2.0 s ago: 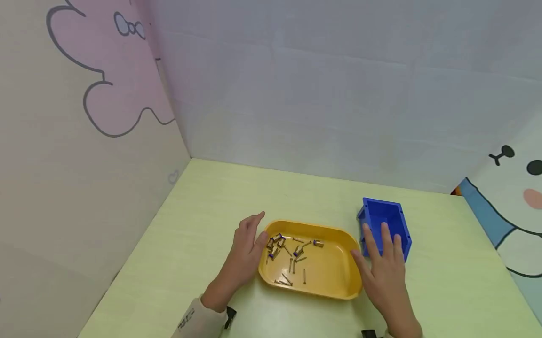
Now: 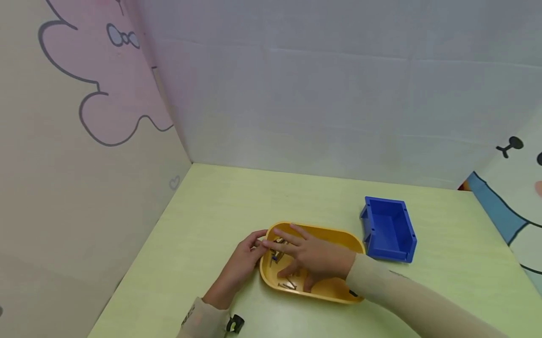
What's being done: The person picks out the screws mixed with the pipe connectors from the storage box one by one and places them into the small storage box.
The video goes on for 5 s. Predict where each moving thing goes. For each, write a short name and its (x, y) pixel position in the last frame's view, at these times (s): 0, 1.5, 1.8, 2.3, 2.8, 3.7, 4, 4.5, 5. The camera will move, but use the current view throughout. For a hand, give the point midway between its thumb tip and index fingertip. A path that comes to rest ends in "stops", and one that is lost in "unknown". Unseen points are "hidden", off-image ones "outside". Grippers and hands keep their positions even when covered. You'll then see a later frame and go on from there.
small metal screw: hidden hidden hidden (296, 255) (297, 245) (335, 217) (356, 215) (386, 223) hidden
right hand: (288, 287) (294, 262) (296, 257) (294, 257) (297, 244) (334, 217) (356, 216) (386, 224) (372, 224)

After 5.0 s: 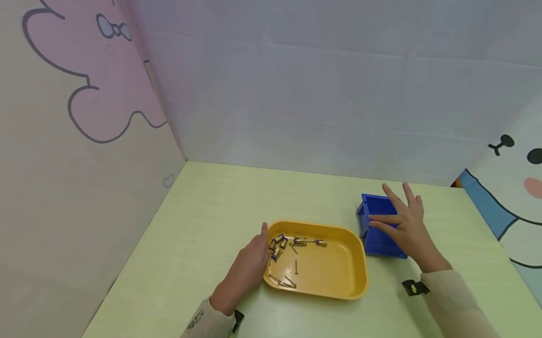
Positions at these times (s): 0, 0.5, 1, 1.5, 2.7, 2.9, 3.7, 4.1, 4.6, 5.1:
right hand: (369, 221) (317, 248) (296, 266) (285, 282) (275, 268) (275, 263) (272, 259) (275, 265) (280, 266) (271, 255)

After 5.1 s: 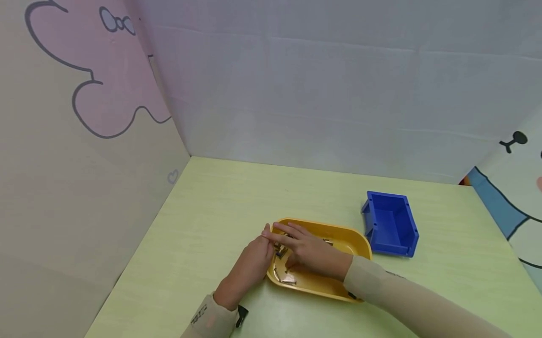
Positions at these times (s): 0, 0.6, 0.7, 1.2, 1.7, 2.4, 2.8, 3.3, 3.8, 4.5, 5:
small metal screw: (287, 270) (288, 259) (291, 250) (329, 217) (367, 209) (387, 215) (389, 216) hidden hidden hidden hidden
right hand: (275, 252) (285, 257) (289, 253) (329, 220) (369, 212) (390, 217) (390, 217) (363, 211) (322, 232) (301, 243) (302, 247)

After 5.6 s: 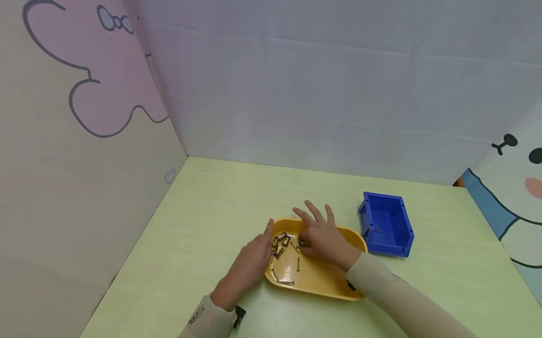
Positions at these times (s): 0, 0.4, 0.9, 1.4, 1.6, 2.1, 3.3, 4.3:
small metal screw: (302, 240) (300, 240) hidden hidden hidden hidden (305, 227) (364, 194)
right hand: (298, 248) (298, 244) (300, 241) (298, 242) (298, 241) (296, 242) (303, 228) (364, 193)

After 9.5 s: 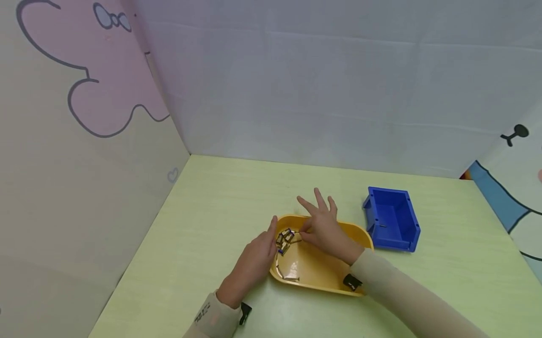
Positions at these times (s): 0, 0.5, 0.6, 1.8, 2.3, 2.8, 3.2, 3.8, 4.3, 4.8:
small metal screw: (297, 232) (315, 224) (318, 222) (384, 213) (384, 216) (390, 215) (395, 215) stops
right hand: (299, 235) (317, 225) (319, 223) (385, 214) (385, 213) (344, 210) (315, 228) (314, 239) stops

